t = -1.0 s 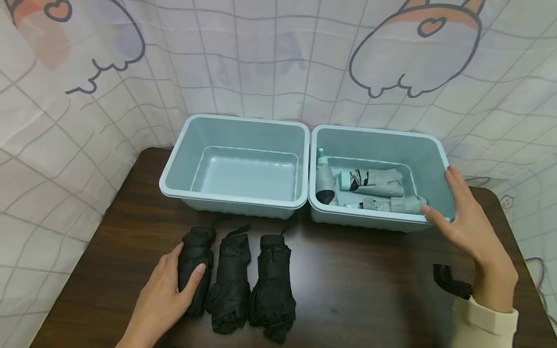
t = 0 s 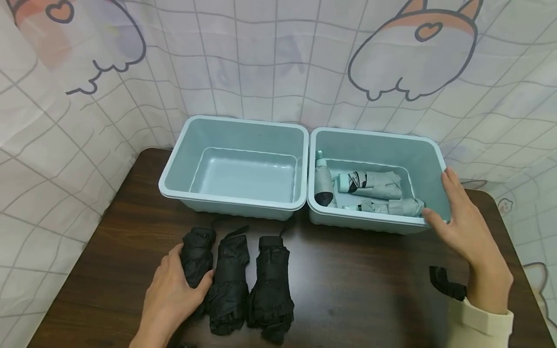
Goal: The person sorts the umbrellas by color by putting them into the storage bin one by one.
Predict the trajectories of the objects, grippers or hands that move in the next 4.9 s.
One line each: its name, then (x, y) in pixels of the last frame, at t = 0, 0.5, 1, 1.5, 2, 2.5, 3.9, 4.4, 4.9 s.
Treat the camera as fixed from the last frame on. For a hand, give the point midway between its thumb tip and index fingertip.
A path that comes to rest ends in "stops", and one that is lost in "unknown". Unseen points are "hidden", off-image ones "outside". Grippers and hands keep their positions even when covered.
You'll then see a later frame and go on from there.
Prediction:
black folded umbrella: (193, 273) (193, 272) (193, 272) (190, 274) (191, 274) (190, 273) (171, 272) (158, 247) (162, 216)
left hand: (199, 254) (198, 254) (198, 254) (196, 261) (196, 261) (201, 259) (188, 256) (176, 233) (177, 208)

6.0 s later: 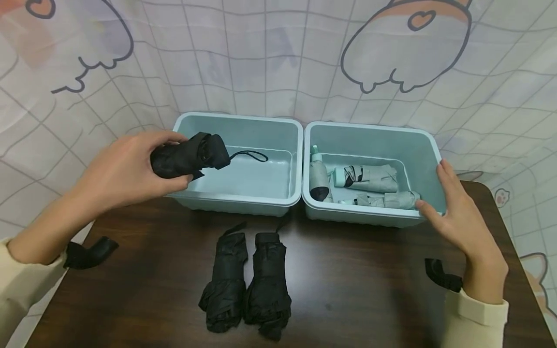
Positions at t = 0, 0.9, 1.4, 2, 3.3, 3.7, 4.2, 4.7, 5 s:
black folded umbrella: (182, 159) (209, 135) (221, 141) (231, 166) stops
left hand: (191, 161) (213, 140) (225, 145) (226, 147) (194, 170) (196, 199) (225, 240) (230, 253) (231, 257)

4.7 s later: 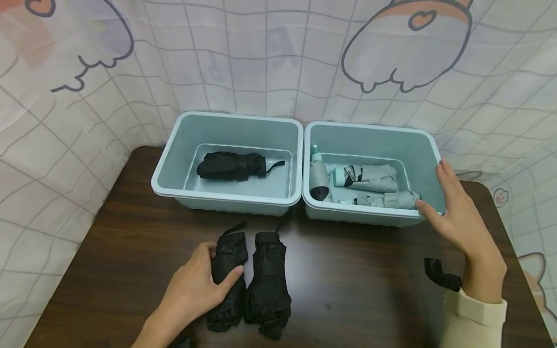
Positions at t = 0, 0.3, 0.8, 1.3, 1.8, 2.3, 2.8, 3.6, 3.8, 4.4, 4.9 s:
black folded umbrella: (227, 281) (227, 282) (228, 282) (228, 281) (226, 281) (221, 283) (215, 285) (204, 285) (200, 283) (192, 275) (180, 261)
left hand: (229, 253) (231, 256) (232, 257) (232, 257) (231, 259) (229, 259) (223, 261) (214, 261) (211, 259) (210, 251) (198, 238)

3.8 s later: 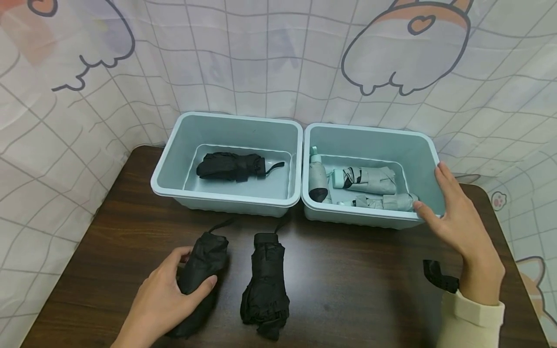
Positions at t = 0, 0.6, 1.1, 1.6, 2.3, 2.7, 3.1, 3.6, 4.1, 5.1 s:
black folded umbrella: (198, 283) (191, 275) (179, 261) (177, 228) (175, 208) (172, 202) (171, 191) (168, 170) (171, 144) (213, 151)
left hand: (210, 259) (208, 252) (197, 238) (192, 212) (189, 196) (187, 190) (185, 182) (183, 164) (188, 138) (223, 150)

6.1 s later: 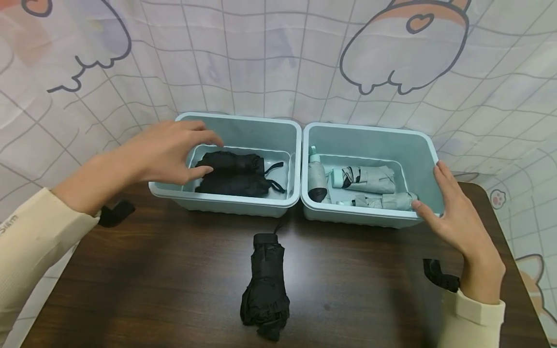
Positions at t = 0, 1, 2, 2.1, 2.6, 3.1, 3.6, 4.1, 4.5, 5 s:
black folded umbrella: (266, 285) (266, 285) (266, 285) (266, 285) (266, 285) (266, 285) (267, 286) (267, 286) (266, 286) (256, 290)
left hand: (219, 160) (213, 172) (212, 212) (219, 220) (241, 235) (252, 240) (264, 244) (268, 250) (271, 252) (270, 255)

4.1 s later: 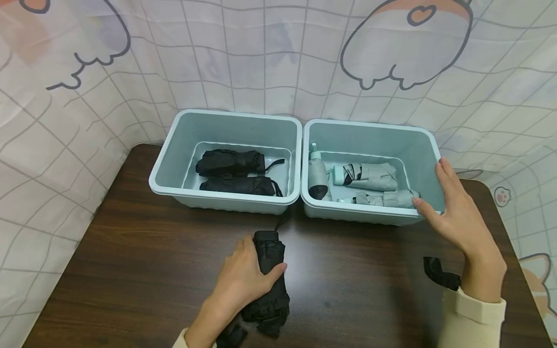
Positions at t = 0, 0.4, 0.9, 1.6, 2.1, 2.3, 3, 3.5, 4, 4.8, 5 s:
black folded umbrella: (267, 283) (266, 283) (256, 287) (253, 289) (245, 281) (243, 283) (242, 279) (239, 276) (237, 270) (238, 249) (241, 240)
left hand: (269, 248) (271, 250) (271, 253) (271, 259) (262, 246) (262, 245) (253, 243) (248, 238) (246, 232) (246, 213) (247, 206)

